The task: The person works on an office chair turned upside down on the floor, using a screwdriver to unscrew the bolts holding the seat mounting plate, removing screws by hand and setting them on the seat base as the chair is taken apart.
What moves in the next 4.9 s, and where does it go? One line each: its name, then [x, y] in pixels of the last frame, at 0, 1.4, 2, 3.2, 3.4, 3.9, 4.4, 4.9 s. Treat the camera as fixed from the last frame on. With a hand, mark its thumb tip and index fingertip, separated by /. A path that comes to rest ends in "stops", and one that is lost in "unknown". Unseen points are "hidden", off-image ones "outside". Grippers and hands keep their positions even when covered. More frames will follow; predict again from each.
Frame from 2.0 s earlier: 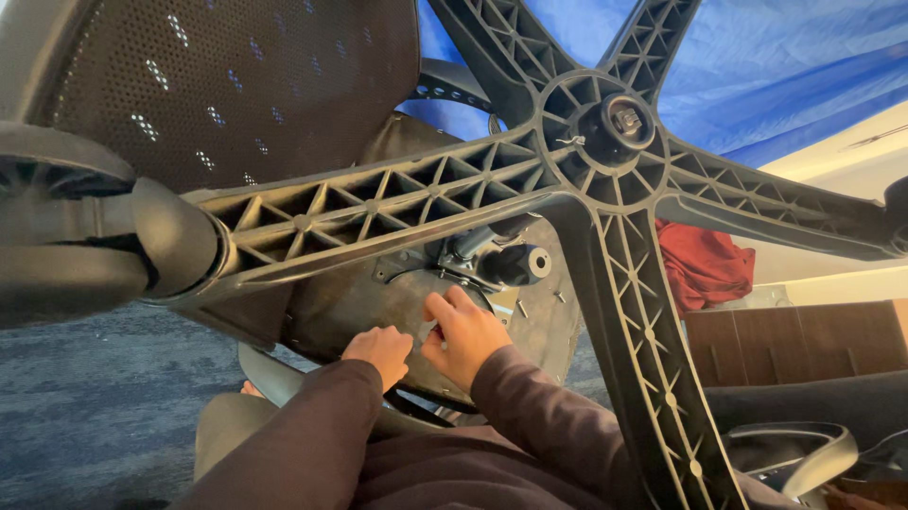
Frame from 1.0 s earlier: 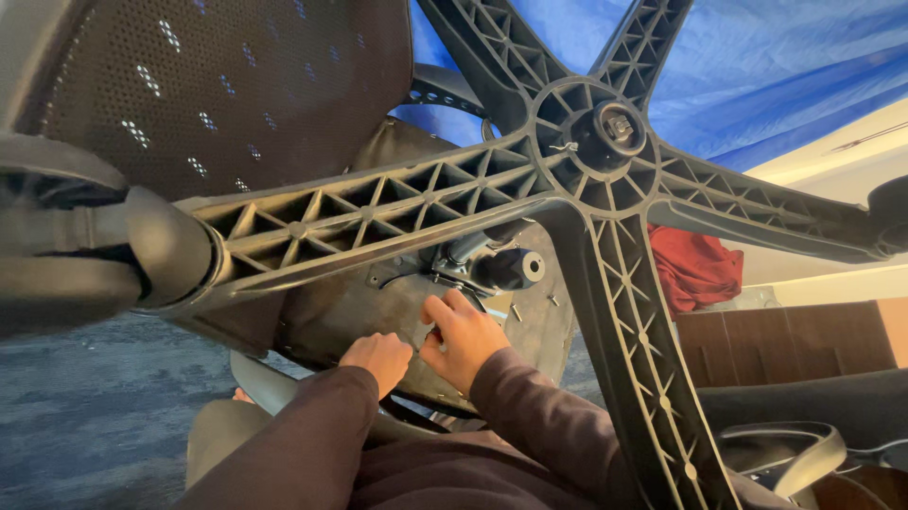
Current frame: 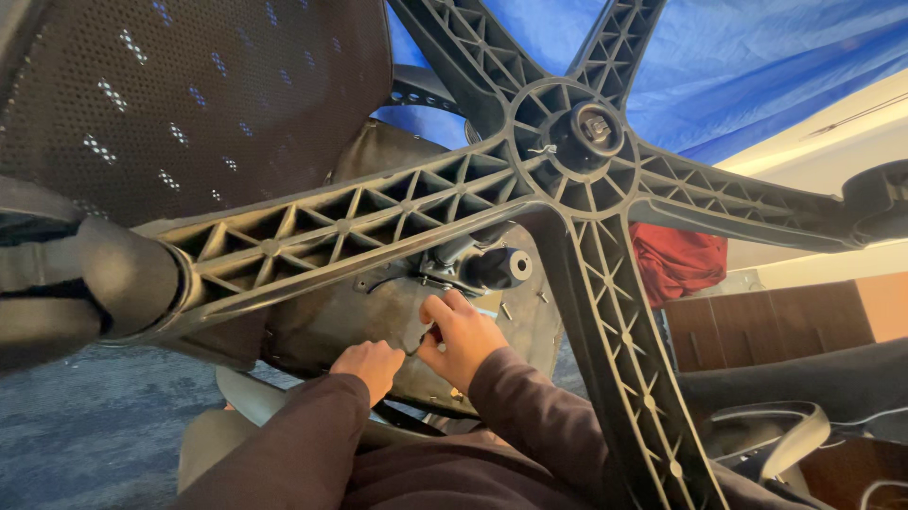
dark-handled screwdriver: [430, 337] [418, 352] [414, 355] [419, 354] [419, 355] [422, 353] stops
left hand: [391, 370]/[390, 365] [372, 368]/[377, 372] [377, 365]/[376, 369] [391, 372]/[381, 360] [392, 373]/[385, 369] [380, 374]/[383, 363] [385, 370]/[380, 361] [383, 367]/[379, 360]
right hand: [430, 340]/[428, 323] [432, 355]/[427, 342] [429, 361]/[422, 348] [435, 361]/[428, 348] [433, 359]/[428, 349] [434, 360]/[430, 348] [437, 360]/[432, 350] [442, 360]/[437, 346]

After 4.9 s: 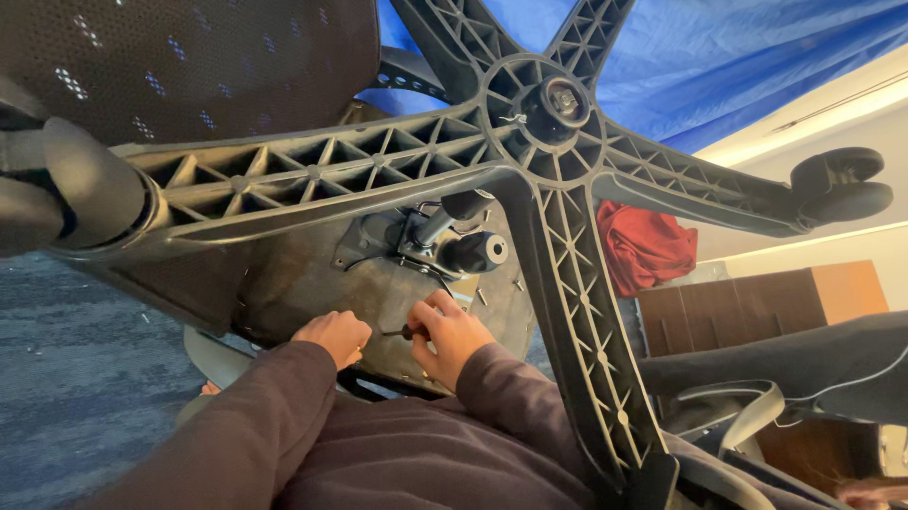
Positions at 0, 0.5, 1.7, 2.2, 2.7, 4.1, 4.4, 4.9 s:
right hand: [420, 342]/[415, 328] [419, 342]/[414, 330] [410, 363]/[397, 343] [423, 360]/[411, 344] [417, 355]/[404, 336] [413, 363]/[399, 344] stops

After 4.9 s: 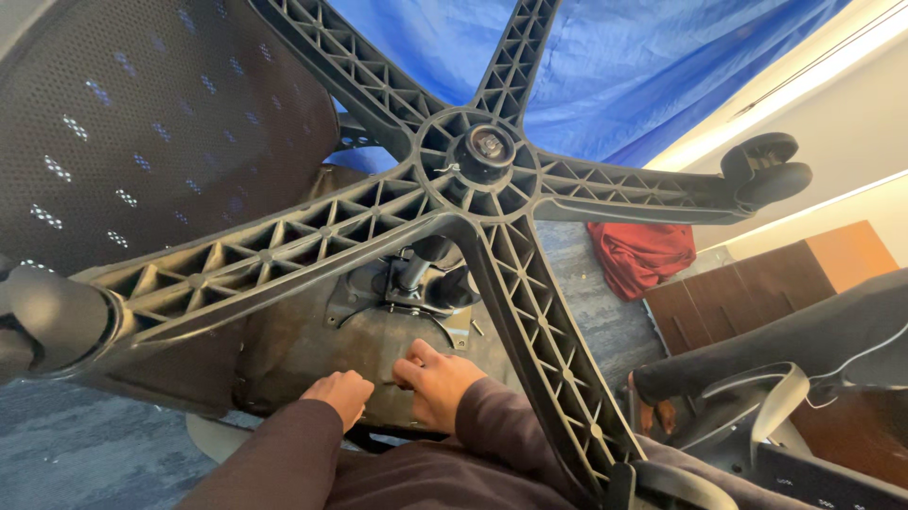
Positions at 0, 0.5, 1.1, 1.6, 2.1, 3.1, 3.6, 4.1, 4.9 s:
right hand: [421, 399]/[404, 382] [419, 397]/[402, 383] [415, 402]/[397, 385] [406, 405]/[386, 384] [409, 400]/[389, 378] [402, 403]/[383, 382] [414, 397]/[397, 383] [415, 408]/[394, 391] [414, 399]/[395, 385]

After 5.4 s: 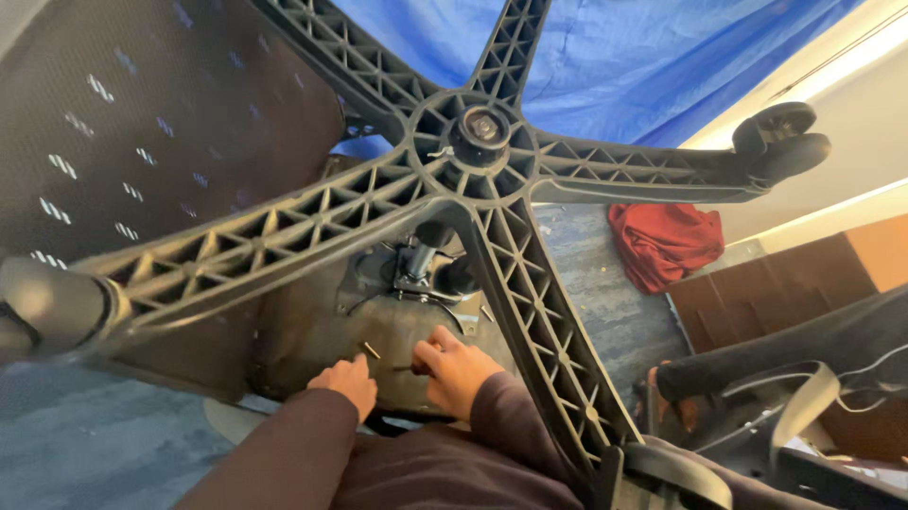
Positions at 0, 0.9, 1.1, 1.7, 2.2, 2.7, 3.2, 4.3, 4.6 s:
black office chair: [426, 246] [416, 241] [417, 249] [424, 292] [431, 335] [423, 403] [411, 363] [396, 354] [396, 354]
dark-handled screwdriver: [414, 368] [440, 351] [450, 366] [486, 415] [473, 475] outside outside outside outside
left hand: [376, 372]/[359, 374] [368, 481]/[376, 436] [307, 476]/[331, 433] [319, 438]/[318, 419] outside outside outside outside outside
right hand: [433, 381]/[418, 365] [454, 367]/[447, 349] [468, 370]/[457, 347] [486, 428]/[486, 408] [484, 491]/[486, 459] outside outside outside outside

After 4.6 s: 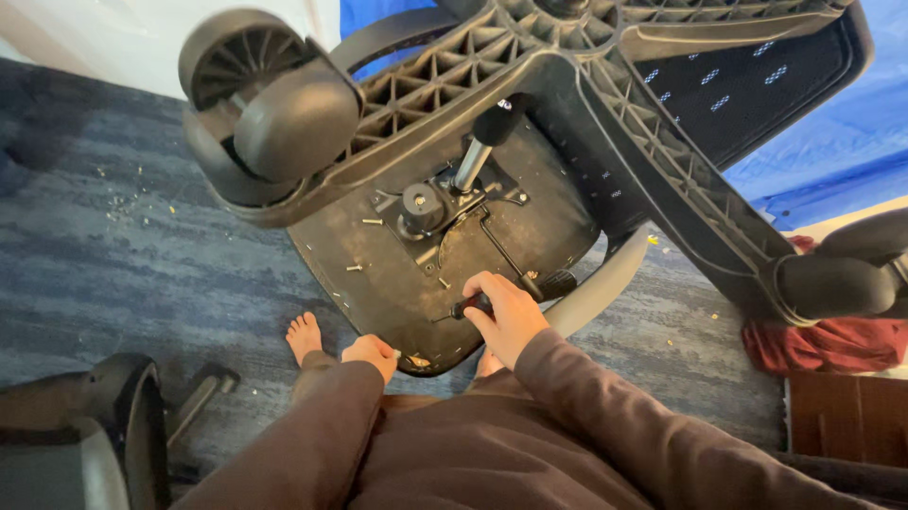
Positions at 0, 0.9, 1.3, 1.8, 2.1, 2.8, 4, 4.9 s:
dark-handled screwdriver: [463, 309] [456, 348] [449, 344] [446, 344] [442, 349] [429, 354] [424, 357] [409, 346]
left hand: [400, 354]/[393, 349] [403, 347]/[401, 352] [391, 361]/[389, 348] [398, 366]/[411, 343] [401, 370]/[415, 348] [391, 384]/[415, 352] [390, 387]/[416, 343] [407, 389]/[414, 342]
right hand: [469, 315]/[472, 295] [459, 357]/[458, 337] [453, 354]/[449, 333] [454, 352]/[450, 331] [453, 357]/[448, 339] [451, 359]/[440, 348] [435, 358]/[423, 351] [412, 352]/[405, 342]

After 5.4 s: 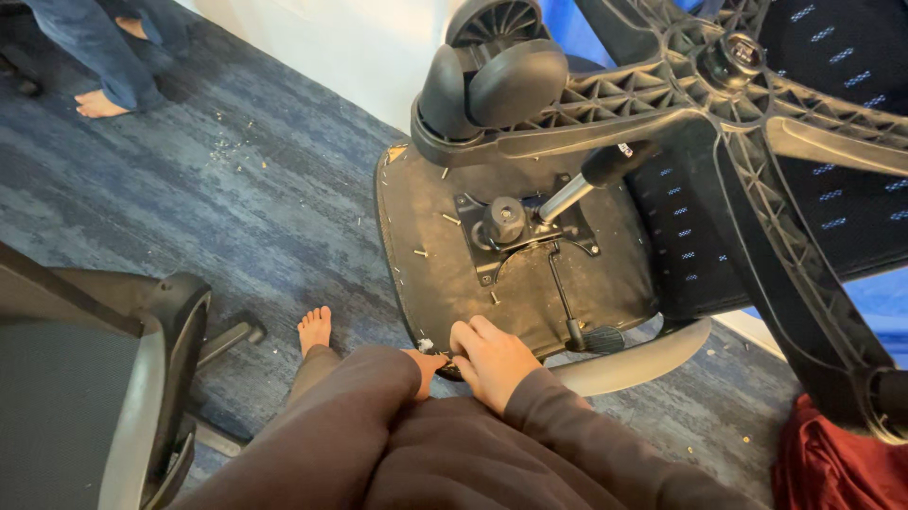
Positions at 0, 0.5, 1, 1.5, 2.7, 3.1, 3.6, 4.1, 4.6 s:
dark-handled screwdriver: [455, 356] [464, 352] [472, 366] [483, 363] [465, 332] [474, 335] [467, 336] [475, 343] [476, 337]
left hand: [428, 394]/[449, 358] [422, 402]/[445, 359] [414, 394]/[447, 363] [420, 389]/[448, 366] [468, 351]/[473, 329] [472, 356]/[478, 336] [473, 358]/[478, 341] [475, 358]/[485, 339] [477, 356]/[477, 338]
right hand: [457, 360]/[462, 346] [464, 352]/[467, 337] [478, 374]/[473, 359] [489, 380]/[490, 360] [462, 346]/[473, 318] [459, 347]/[475, 318] [466, 356]/[473, 321] [471, 353]/[485, 326] [481, 358]/[478, 326]

